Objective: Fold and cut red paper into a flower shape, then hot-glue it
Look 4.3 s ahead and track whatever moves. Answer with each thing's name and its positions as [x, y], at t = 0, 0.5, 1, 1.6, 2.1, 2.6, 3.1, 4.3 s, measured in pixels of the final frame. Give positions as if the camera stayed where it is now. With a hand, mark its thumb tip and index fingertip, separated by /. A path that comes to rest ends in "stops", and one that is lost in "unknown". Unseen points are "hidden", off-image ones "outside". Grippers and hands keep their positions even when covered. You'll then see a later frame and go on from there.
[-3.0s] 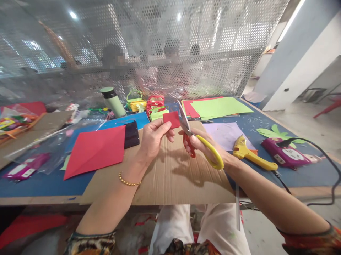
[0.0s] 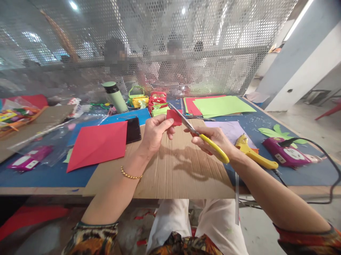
small folded red paper: [174, 117] [174, 117] [173, 119] [173, 119] [179, 120] [188, 130] [189, 132] [194, 137]
yellow and red handled scissors: [199, 135] [200, 136] [201, 136] [200, 134] [197, 134] [201, 146] stops
left hand: [174, 120]/[173, 128] [174, 120]/[173, 128] [173, 121]/[171, 129] [173, 121]/[170, 128] [183, 123]/[181, 128] [189, 135]/[189, 138] [191, 137]/[188, 142] [199, 147]/[192, 144]
right hand: [187, 139]/[183, 136] [186, 139]/[185, 137] [188, 139]/[186, 137] [190, 135]/[187, 137] [199, 134]/[199, 132] [185, 124]/[194, 136] [187, 129]/[183, 133] [190, 132]/[191, 136]

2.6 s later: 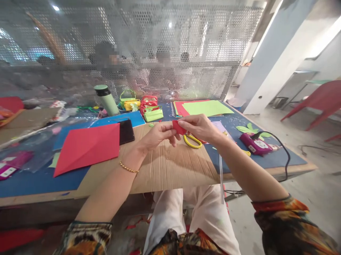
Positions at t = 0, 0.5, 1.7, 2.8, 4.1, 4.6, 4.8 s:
small folded red paper: [179, 127] [179, 129] [184, 134] [174, 131] [179, 130] stops
left hand: [180, 131]/[180, 134] [182, 133]/[179, 138] [189, 141]/[183, 140] [170, 129]/[170, 133] [178, 120]/[181, 128] [181, 125]/[179, 129] [174, 126]/[178, 127]
right hand: [177, 121]/[184, 132] [178, 127]/[175, 131] [181, 130]/[181, 133] [174, 136]/[174, 126] [178, 126]/[175, 130] unknown

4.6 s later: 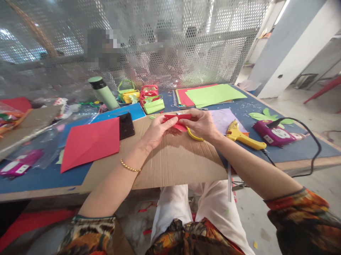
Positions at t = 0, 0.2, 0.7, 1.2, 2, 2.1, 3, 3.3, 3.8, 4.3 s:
left hand: [181, 117]/[180, 121] [174, 118]/[179, 118] [173, 123]/[177, 121] [181, 122]/[171, 124] [179, 123]/[173, 126] [179, 122]/[172, 127] [180, 126]/[175, 127] [180, 128]/[176, 127] [178, 120]/[173, 122] [178, 120]/[173, 123]

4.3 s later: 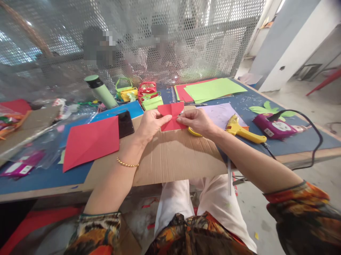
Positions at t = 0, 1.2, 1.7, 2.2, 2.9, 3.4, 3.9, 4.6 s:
small folded red paper: [172, 116] [157, 110] [150, 105] [142, 100] [142, 106] [147, 108] stops
yellow and red handled scissors: [193, 132] [189, 123] [191, 117] [184, 117] [182, 126] stops
left hand: [176, 117]/[171, 120] [156, 110]/[148, 118] unknown
right hand: [174, 119]/[183, 126] [193, 123]/[193, 125] [192, 119]/[193, 115] [174, 125]/[183, 117] [173, 132]/[175, 128] [170, 134]/[174, 128] stops

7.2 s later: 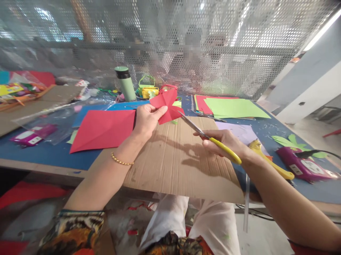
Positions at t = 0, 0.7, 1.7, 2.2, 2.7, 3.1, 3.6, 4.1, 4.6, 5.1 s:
yellow and red handled scissors: [209, 138] [194, 136] [194, 139] stops
right hand: [196, 143]/[194, 141] [177, 140]/[182, 140] [178, 143]/[180, 142] stops

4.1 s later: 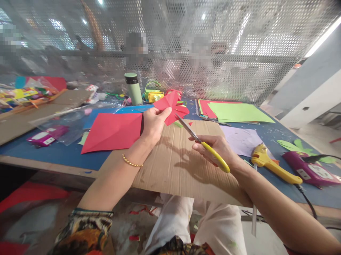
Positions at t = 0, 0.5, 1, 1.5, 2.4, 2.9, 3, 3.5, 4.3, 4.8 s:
left hand: [171, 109]/[167, 116] [172, 109]/[166, 117] [172, 108]/[167, 117] [172, 108]/[170, 113] [176, 109]/[174, 111] [176, 110]/[174, 110] [176, 109]/[174, 111] [170, 104]/[167, 113] [172, 107]/[170, 115] [173, 107]/[170, 116]

